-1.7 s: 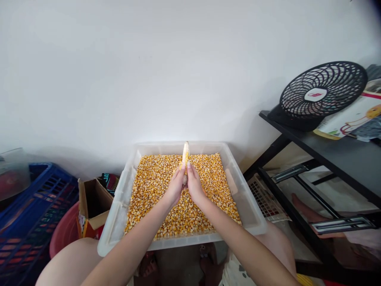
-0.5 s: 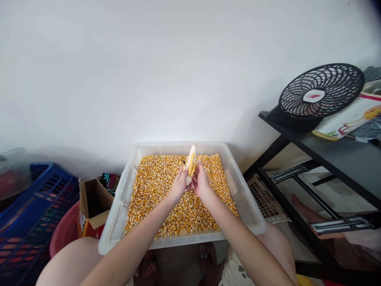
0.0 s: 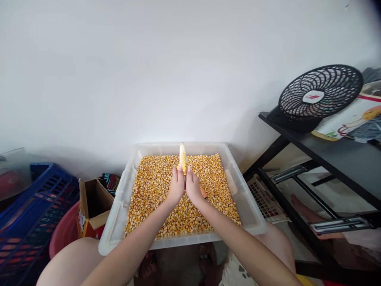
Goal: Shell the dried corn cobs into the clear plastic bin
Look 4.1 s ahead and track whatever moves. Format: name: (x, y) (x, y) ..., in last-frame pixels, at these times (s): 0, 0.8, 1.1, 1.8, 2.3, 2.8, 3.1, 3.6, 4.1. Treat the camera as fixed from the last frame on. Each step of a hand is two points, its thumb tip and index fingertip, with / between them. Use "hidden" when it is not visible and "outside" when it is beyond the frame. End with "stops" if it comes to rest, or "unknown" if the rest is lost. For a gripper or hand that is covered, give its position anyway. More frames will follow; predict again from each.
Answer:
mostly shelled pale corn cob: (183, 161) (181, 159) (181, 161) (185, 162) (186, 161) (190, 165) (190, 166) (190, 165) (193, 163)
left hand: (182, 167)/(184, 172) (177, 167)/(182, 170) (179, 166)/(182, 171) (181, 167)/(185, 169) (180, 166)/(184, 169) (186, 168)/(190, 173) (186, 169)/(192, 171) (186, 169)/(192, 172) (186, 167)/(190, 174)
right hand: (189, 168)/(180, 172) (186, 171)/(179, 169) (186, 171)/(179, 169) (189, 168)/(182, 168) (188, 172)/(182, 173) (194, 165)/(189, 168) (194, 166)/(188, 170) (195, 166)/(189, 172) (195, 163)/(191, 167)

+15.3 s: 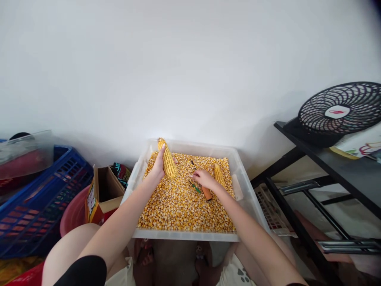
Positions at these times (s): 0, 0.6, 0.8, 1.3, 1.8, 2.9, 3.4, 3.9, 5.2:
large yellow corn cob: (168, 160) (177, 169) (177, 169) (178, 172) (176, 175) (176, 176) (176, 176) (176, 177) (176, 180)
small green shelling tool: (198, 190) (194, 185) (194, 185) (197, 176) (194, 176) (191, 178) stops
left hand: (164, 147)/(173, 153) (176, 155)/(181, 164) (177, 154)/(183, 163) stops
right hand: (191, 176)/(194, 179) (196, 191)/(195, 187) (196, 191)/(195, 188) (195, 174)/(195, 176) (191, 176)/(190, 177) (188, 178)/(187, 179) (188, 179)/(187, 180) (187, 178)/(187, 183) (183, 180)/(187, 186)

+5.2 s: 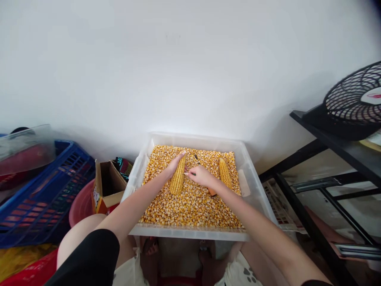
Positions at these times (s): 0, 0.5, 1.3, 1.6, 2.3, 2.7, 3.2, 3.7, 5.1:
left hand: (184, 153)/(186, 163) (184, 153)/(186, 163) (193, 153)/(194, 165) (190, 153)/(192, 165) (189, 153)/(192, 165) (188, 152)/(190, 165) (190, 153)/(190, 165) (191, 155)/(189, 165) (191, 151)/(192, 161)
right hand: (186, 175)/(189, 181) (187, 174)/(190, 180) (191, 174)/(198, 180) (190, 174)/(196, 180) (189, 173)/(196, 180) (188, 173)/(193, 181) (187, 175)/(191, 182) (187, 176)/(196, 181) (191, 172)/(197, 178)

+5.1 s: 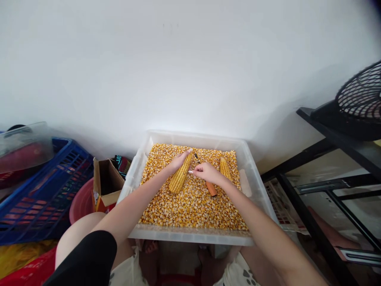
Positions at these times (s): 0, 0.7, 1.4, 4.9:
large yellow corn cob: (180, 174) (179, 174) (183, 179) (172, 179)
small green shelling tool: (195, 172) (192, 174) hidden (202, 189)
left hand: (191, 150)/(192, 161) (189, 150)/(190, 161) (202, 163)/(197, 172) (177, 150)/(183, 161)
right hand: (190, 172)/(196, 178) (188, 173)/(191, 178) (193, 182)/(200, 185) (201, 187)/(201, 184)

